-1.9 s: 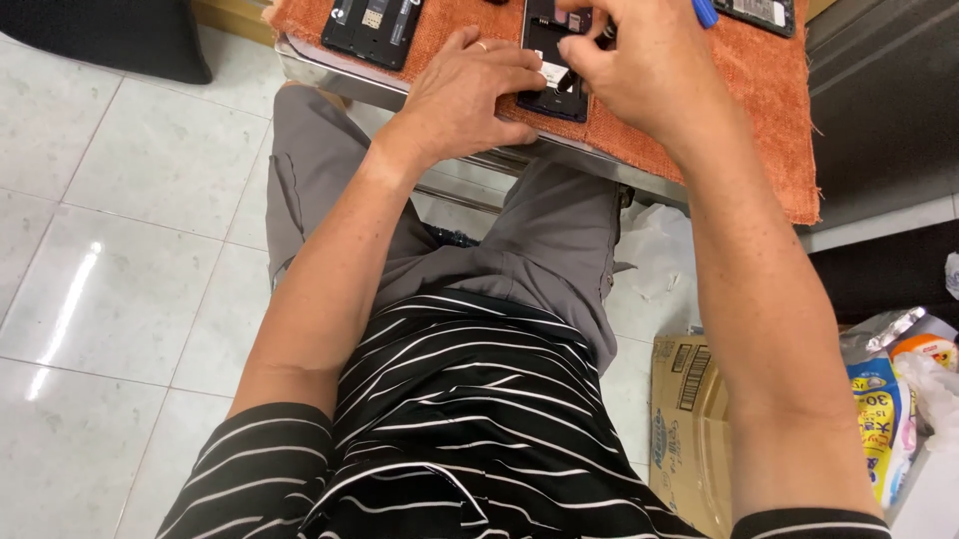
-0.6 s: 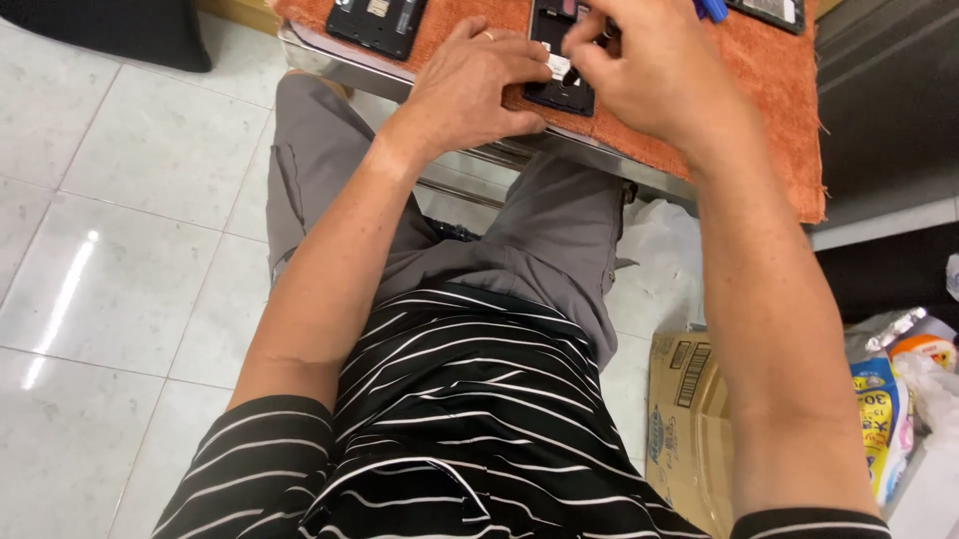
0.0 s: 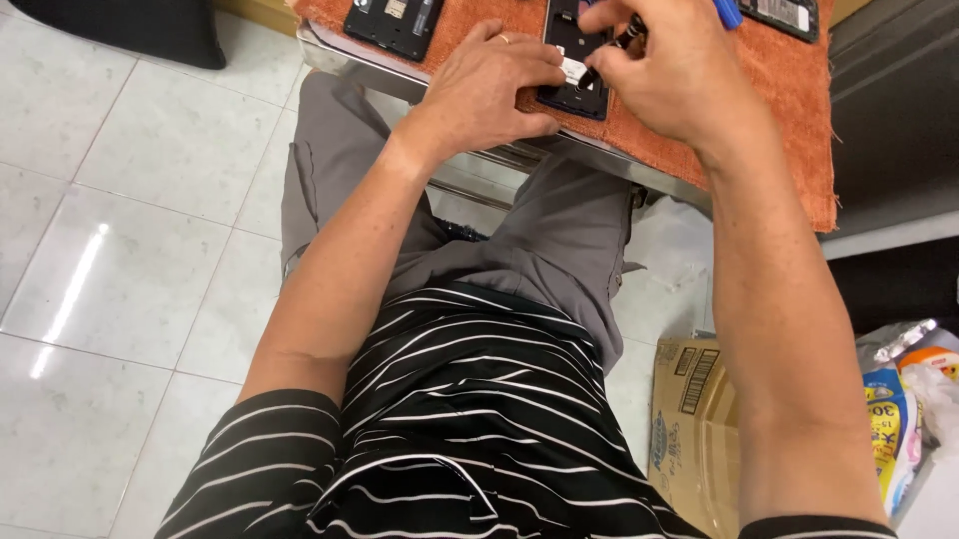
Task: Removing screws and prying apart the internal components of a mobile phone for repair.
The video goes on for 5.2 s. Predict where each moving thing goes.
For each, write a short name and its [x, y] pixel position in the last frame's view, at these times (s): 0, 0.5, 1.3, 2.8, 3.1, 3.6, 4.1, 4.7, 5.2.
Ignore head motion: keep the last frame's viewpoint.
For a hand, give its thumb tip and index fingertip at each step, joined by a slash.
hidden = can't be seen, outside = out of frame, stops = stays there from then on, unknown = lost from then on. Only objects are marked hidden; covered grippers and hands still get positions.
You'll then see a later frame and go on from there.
left hand: [556, 124]/[560, 80] [556, 121]/[558, 82] [555, 94]/[556, 79] [546, 103]/[556, 79] [547, 105]/[573, 63] [551, 105]/[556, 84] [563, 121]/[545, 99] [554, 143]/[563, 77] [554, 141]/[563, 75]
right hand: [609, 48]/[601, 28] [607, 34]/[628, 36] [617, 43]/outside [609, 34]/outside [609, 40]/outside [609, 41]/outside [605, 39]/[579, 16] [613, 43]/[620, 42] [608, 45]/[596, 12]

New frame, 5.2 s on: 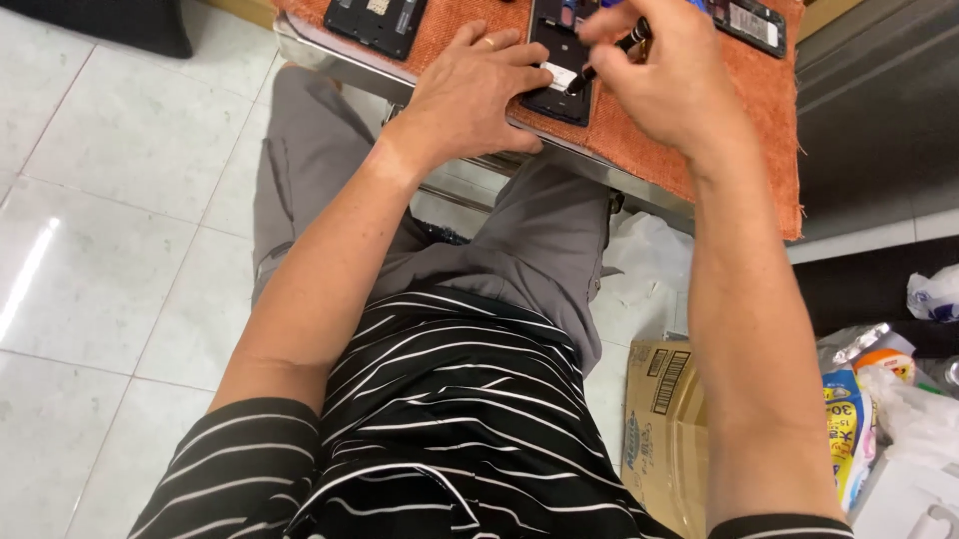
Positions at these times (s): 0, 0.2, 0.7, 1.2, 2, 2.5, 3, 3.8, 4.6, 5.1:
right hand: [594, 52]/[583, 19] [598, 50]/[583, 39] [604, 59]/[579, 26] [594, 51]/[599, 61] [595, 48]/[581, 44] [602, 50]/[579, 34] [593, 36]/[611, 64] [593, 36]/[595, 33] [592, 31]/[603, 36] [611, 56]/[588, 39]

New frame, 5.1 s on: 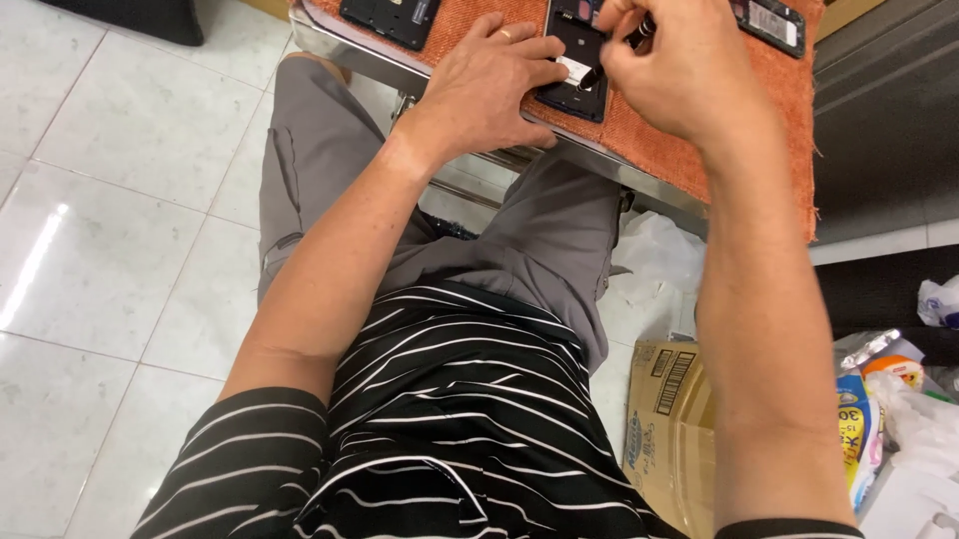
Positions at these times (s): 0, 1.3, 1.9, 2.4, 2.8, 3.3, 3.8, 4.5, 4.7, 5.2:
right hand: [629, 49]/[606, 31] [605, 38]/[609, 17] [610, 41]/[622, 44] [613, 40]/[611, 29] [613, 45]/[605, 23] [617, 37]/[624, 43] [623, 58]/[595, 29] [618, 47]/[621, 36] [616, 39]/[611, 28] [611, 39]/[624, 50]

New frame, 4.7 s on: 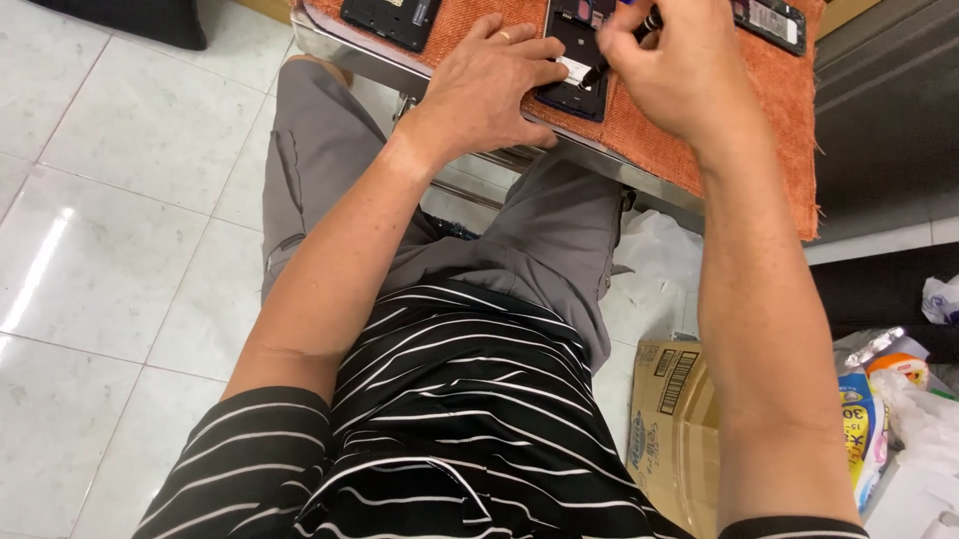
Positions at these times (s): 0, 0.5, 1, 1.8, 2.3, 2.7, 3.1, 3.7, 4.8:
black precision screwdriver: [640, 31] [635, 41] [628, 34] [637, 38] [640, 36] [639, 35] [634, 41] [643, 34] [621, 41]
left hand: [553, 142]/[562, 75] [554, 140]/[564, 72] [551, 134]/[588, 48] [552, 131]/[565, 75] stops
right hand: [617, 38]/[612, 26] [612, 37]/[624, 49] [621, 46]/[590, 17] [619, 39]/[606, 23] [613, 30]/[637, 30] [619, 37]/[620, 39] [618, 51]/[603, 19] [619, 31]/[628, 35] [629, 30]/[626, 45]

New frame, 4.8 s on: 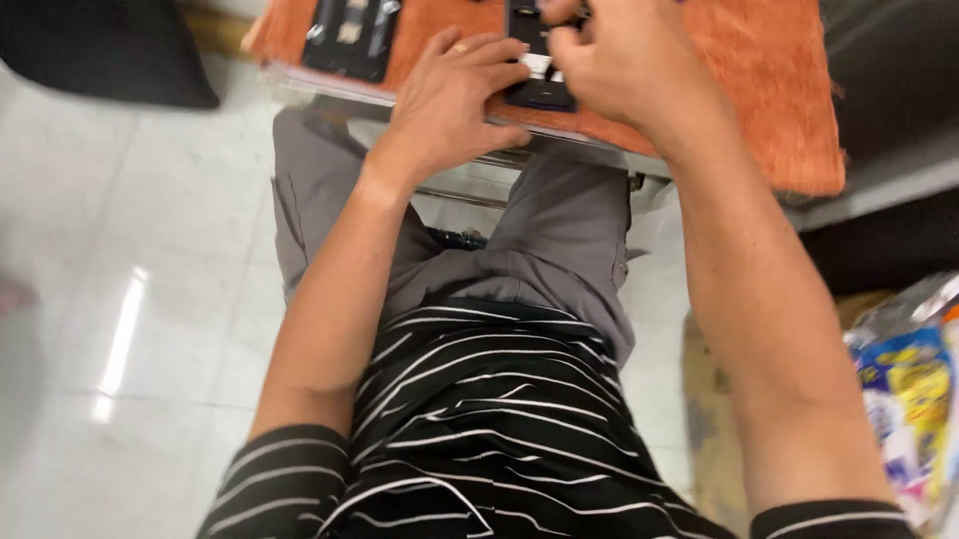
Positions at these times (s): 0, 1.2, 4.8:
black precision screwdriver: [571, 30] hidden [583, 15]
right hand: [576, 17]/[576, 33] [565, 20]/outside outside

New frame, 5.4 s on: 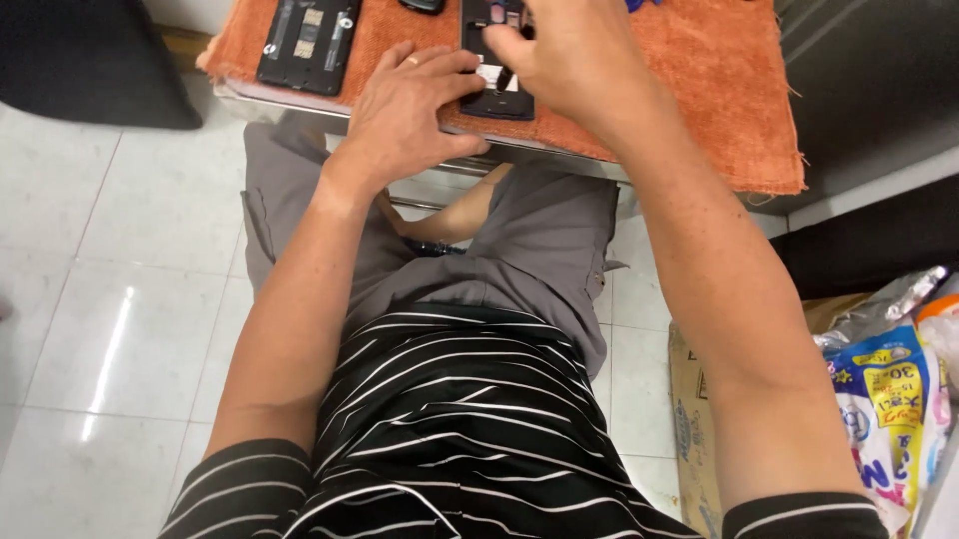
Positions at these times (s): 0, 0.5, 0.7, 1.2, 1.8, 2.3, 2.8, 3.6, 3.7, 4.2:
black precision screwdriver: [524, 34] [512, 44] [512, 42] [515, 46] [513, 51] [516, 52] [522, 50] [531, 49] stops
right hand: [511, 32]/[522, 21] [510, 55]/[517, 56] [518, 53]/[501, 44] [507, 42]/[533, 52] [511, 44]/[542, 55] [526, 64]/[521, 62] unknown

